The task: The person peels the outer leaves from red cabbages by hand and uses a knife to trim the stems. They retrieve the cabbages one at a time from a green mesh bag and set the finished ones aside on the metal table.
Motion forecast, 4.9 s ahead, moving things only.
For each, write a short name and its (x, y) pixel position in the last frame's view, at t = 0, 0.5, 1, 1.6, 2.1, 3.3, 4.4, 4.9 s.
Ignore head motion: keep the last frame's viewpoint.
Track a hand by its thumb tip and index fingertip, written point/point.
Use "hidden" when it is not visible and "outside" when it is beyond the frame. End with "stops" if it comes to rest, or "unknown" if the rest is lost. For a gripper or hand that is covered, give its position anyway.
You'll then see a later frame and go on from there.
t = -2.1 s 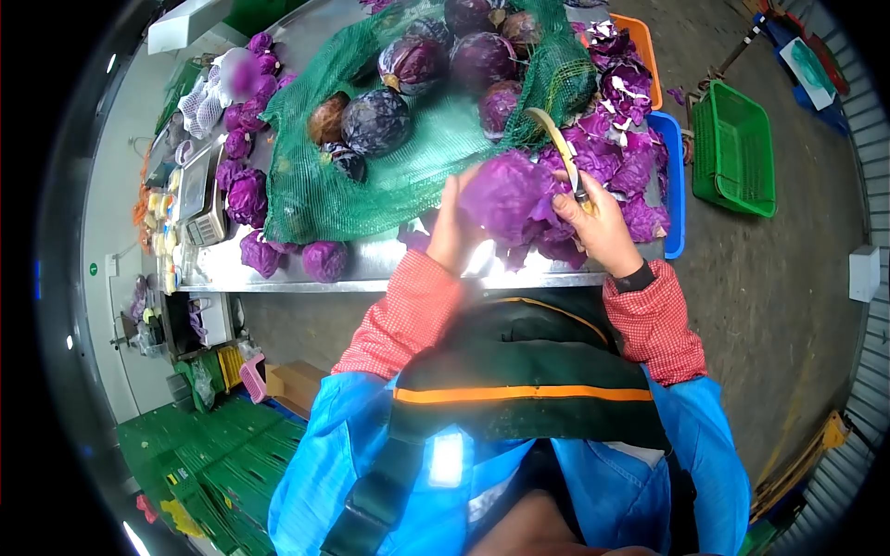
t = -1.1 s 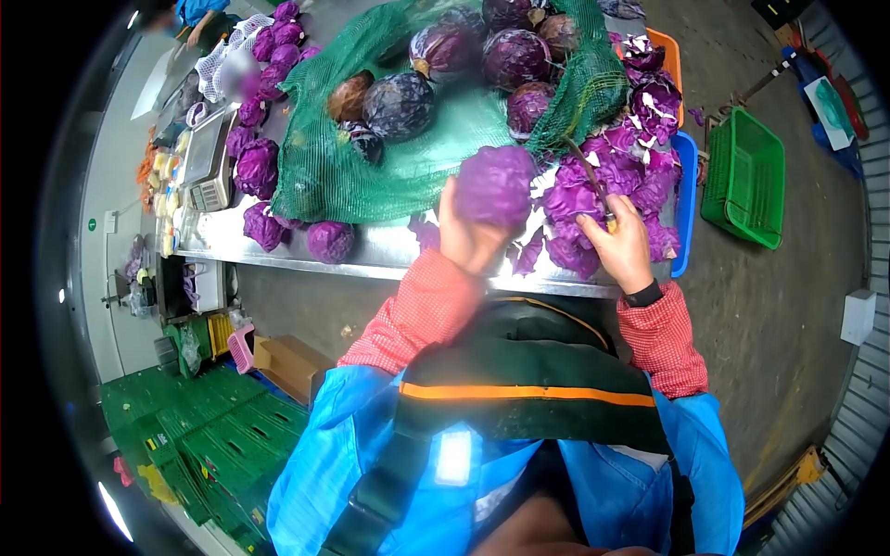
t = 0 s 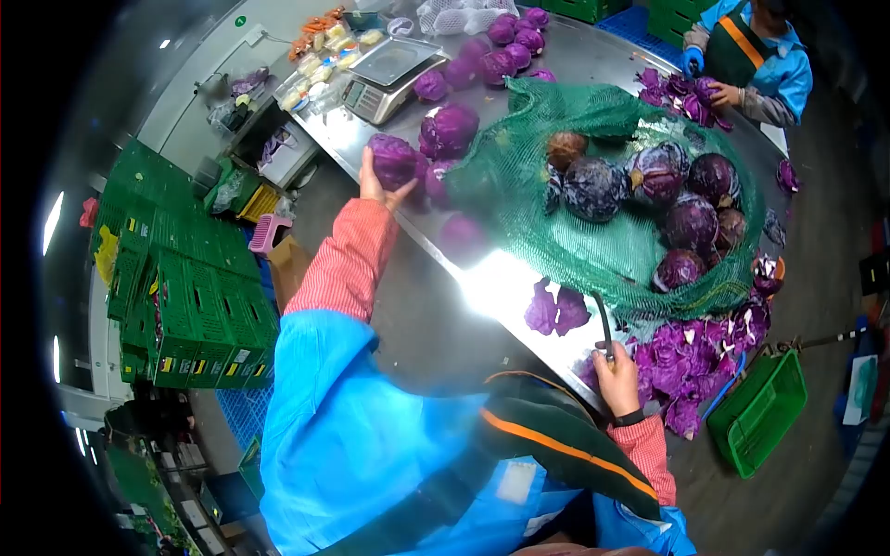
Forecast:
peeled bright purple cabbage: (392, 161) (423, 107) stops
curved knife with yellow handle: (606, 334) (586, 334) (594, 334) (637, 314) (673, 295) (657, 362) hidden hidden
large red cabbage with dark outer leaves: (594, 189) (594, 189) (594, 189) (594, 189) (592, 207) (630, 341) (662, 358) (654, 357)
small peeled purple cabbage: (463, 235) (463, 235) (427, 201) (410, 190) stops
left hand: (364, 146)/(384, 151) (478, 239)/(440, 185) (440, 209)/(419, 166) (552, 176)/(558, 151) (595, 229)/(582, 194) (637, 362)/(644, 300) (670, 384)/(686, 328) (655, 387)/(680, 333)
right hand: (597, 354)/(600, 348) (581, 355)/(585, 348) (590, 345)/(597, 339) (659, 377)/(671, 363) (662, 307)/(668, 299) (658, 367)/(653, 363) (669, 397)/(676, 391) (670, 391)/(676, 384)

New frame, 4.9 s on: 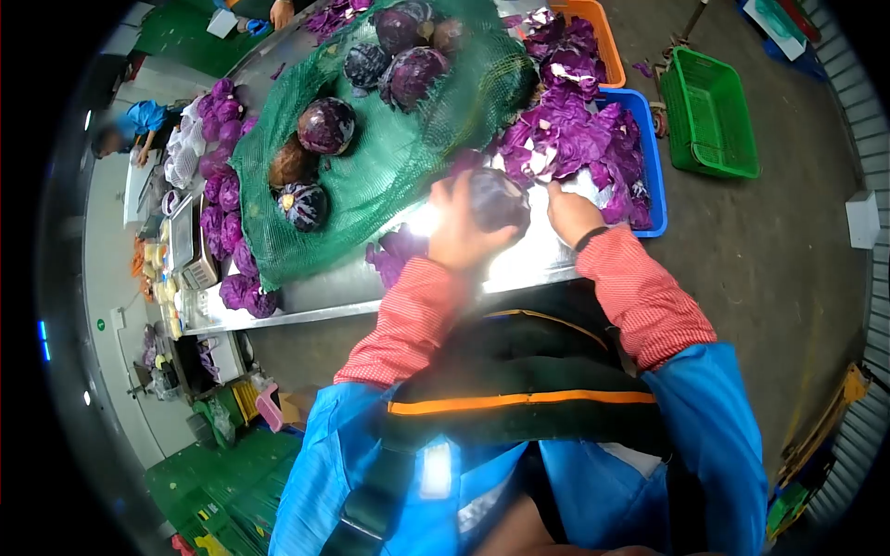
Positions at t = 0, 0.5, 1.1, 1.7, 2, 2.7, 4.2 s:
curved knife with yellow handle: hidden (466, 202) (493, 178) (498, 179) (466, 194) (486, 187) (488, 166)
large red cabbage with dark outer leaves: (494, 203) (448, 236) (455, 233) (455, 233) (449, 239) (456, 228) (465, 223)
left hand: (509, 229)/(468, 170) (443, 236)/(411, 212) (450, 232)/(422, 203) (453, 230)/(416, 210) (446, 248)/(416, 212) (455, 235)/(429, 189) (464, 223)/(438, 194)
right hand: (554, 204)/(556, 192) (470, 214)/(479, 205) (499, 187)/(509, 189) (498, 202)/(513, 188) (467, 228)/(474, 209) (484, 206)/(492, 186) (478, 190)/(495, 169)

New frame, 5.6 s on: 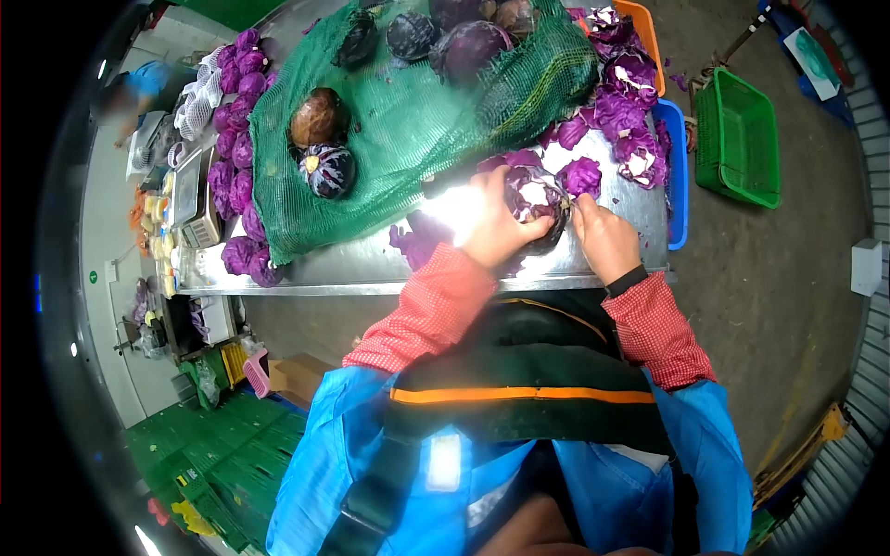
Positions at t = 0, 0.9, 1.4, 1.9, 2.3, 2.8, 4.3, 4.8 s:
curved knife with yellow handle: (567, 199) hidden hidden (579, 154) (558, 192) (585, 203) (563, 174) (594, 205)
large red cabbage with dark outer leaves: (531, 207) (532, 223) (533, 228) (500, 223) (519, 215) (549, 206) (535, 210) (560, 208)
left hand: (546, 221)/(508, 167) (538, 252)/(521, 197) (536, 255)/(519, 197) (514, 238)/(470, 196) (535, 244)/(496, 180) (565, 223)/(521, 169) (542, 227)/(505, 179) (569, 225)/(539, 161)
right hand: (575, 211)/(586, 210) (552, 210)/(565, 186) (567, 204)/(576, 189) (574, 174)/(596, 155) (559, 215)/(567, 196) (589, 219)/(599, 219) (567, 188)/(571, 181) (621, 229)/(632, 228)

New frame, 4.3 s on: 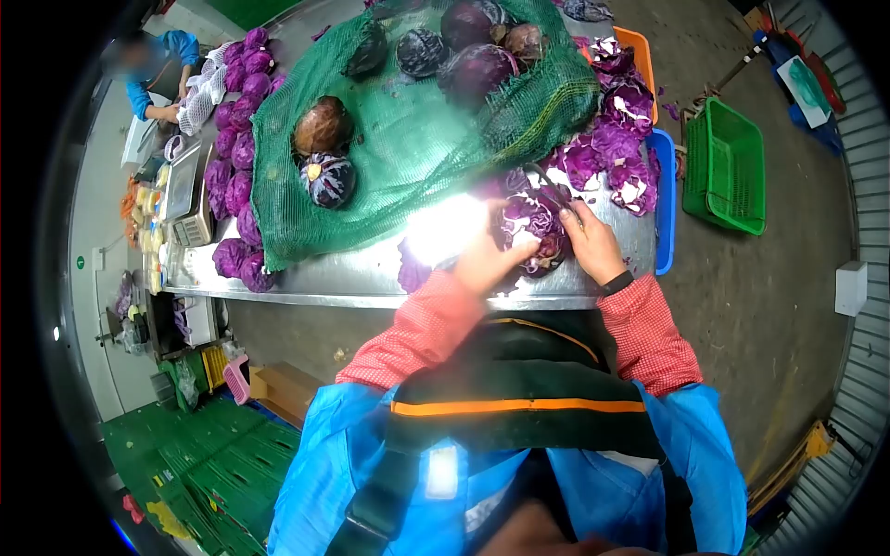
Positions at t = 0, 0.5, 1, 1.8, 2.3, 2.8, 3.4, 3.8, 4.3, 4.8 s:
curved knife with yellow handle: (560, 199) (589, 230) (612, 249) (616, 185) (574, 219) (580, 223) (584, 231) (590, 219) (597, 205) (591, 237)
large red cabbage with dark outer leaves: (533, 232) (557, 231) (568, 237) (554, 249) (544, 249) (545, 248) (543, 255) (536, 229) (546, 234) (565, 230)
left hand: (540, 249)/(506, 201) (564, 248)/(539, 186) (575, 266)/(558, 198) (553, 283)/(543, 210) (559, 285)/(543, 210) (562, 281)/(546, 213) (554, 287)/(536, 220) (544, 248)/(505, 205) (553, 257)/(522, 192) (566, 254)/(545, 190)
right hand: (565, 213)/(568, 206) (614, 253)/(625, 253) (628, 262)/(639, 265) (615, 211)/(624, 203) (572, 249)/(584, 224) (589, 250)/(594, 226) (591, 245)/(600, 237) (574, 233)/(587, 207) (600, 225)/(603, 217) (591, 259)/(603, 260)

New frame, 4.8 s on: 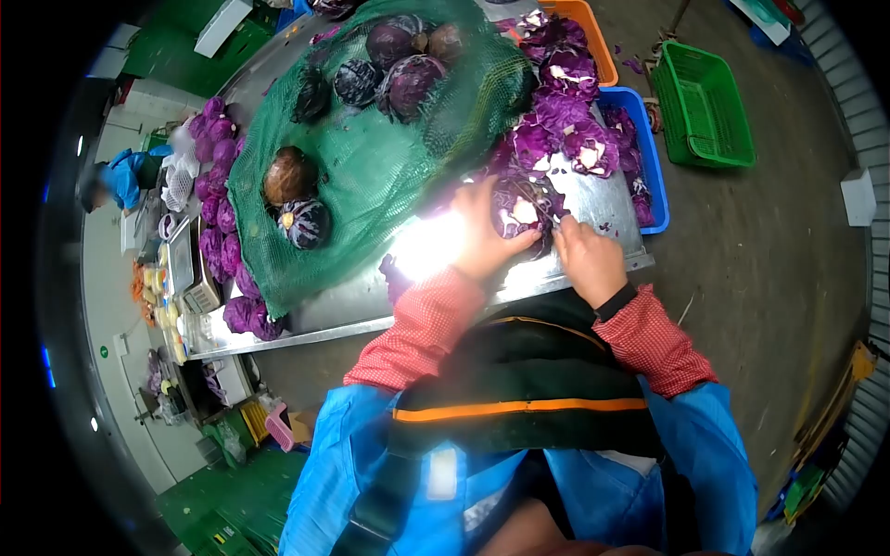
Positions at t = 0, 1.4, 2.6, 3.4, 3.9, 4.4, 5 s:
curved knife with yellow handle: (551, 213) hidden (513, 174) (587, 189) (528, 156) (529, 175) (530, 198)
large red cabbage with dark outer leaves: (521, 213) (512, 230) (516, 229) (532, 225) (528, 225) (506, 242) (502, 236)
left hand: (529, 236)/(491, 179) (528, 250)/(493, 198) (536, 250)/(486, 199) (542, 247)/(502, 186) (538, 252)/(505, 192) (505, 277)/(472, 210) (523, 253)/(487, 197)
right hand: (557, 235)/(570, 233) (522, 220)/(534, 182) (527, 182)/(534, 168) (598, 215)/(611, 215) (541, 186)/(551, 166) (533, 177)/(547, 165) (520, 231)/(527, 199)

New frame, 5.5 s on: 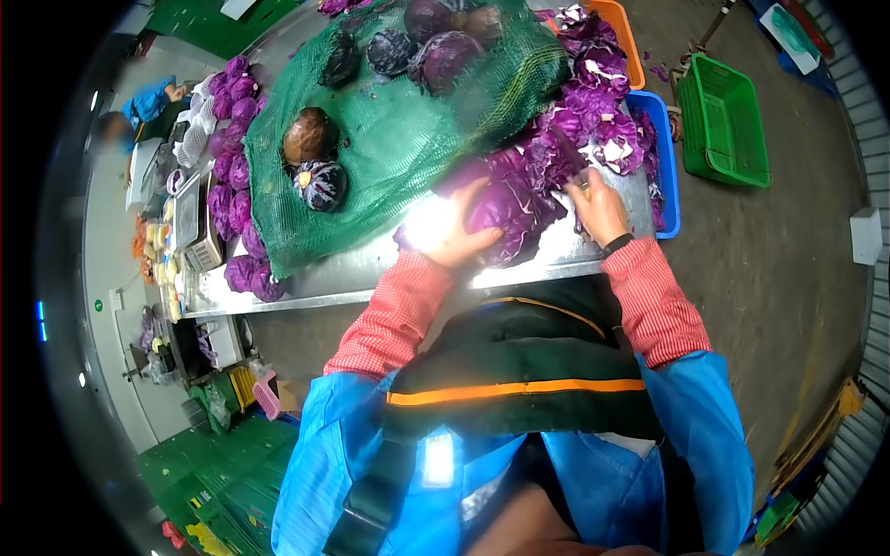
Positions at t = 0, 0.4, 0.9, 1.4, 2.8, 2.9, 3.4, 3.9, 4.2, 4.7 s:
curved knife with yellow handle: (572, 170) (524, 186) (534, 190) (544, 195) (522, 189) (520, 187) (510, 179) (501, 171) (525, 151) (525, 151)
large red cabbage with dark outer leaves: (499, 218) (499, 218) (499, 221) (508, 219) (503, 213) (505, 208) (460, 202) (468, 193) (493, 170) (499, 160)
left hand: (497, 235)/(482, 181) (498, 232)/(484, 180) (456, 211)/(439, 195) (448, 201)/(439, 189) (418, 204)/(418, 193) (414, 203)/(418, 193) (412, 200)/(460, 200) (492, 220)/(433, 169) (513, 184)/(461, 130) (514, 168)/(468, 123)
right hand: (569, 183)/(579, 179) (530, 199)/(540, 185) (519, 199)/(544, 175) (542, 220)/(554, 201) (527, 199)/(535, 174) (563, 177)/(574, 169) (525, 180)/(552, 151) (516, 189)/(518, 181) (541, 171)/(551, 169) (537, 157)/(548, 155)

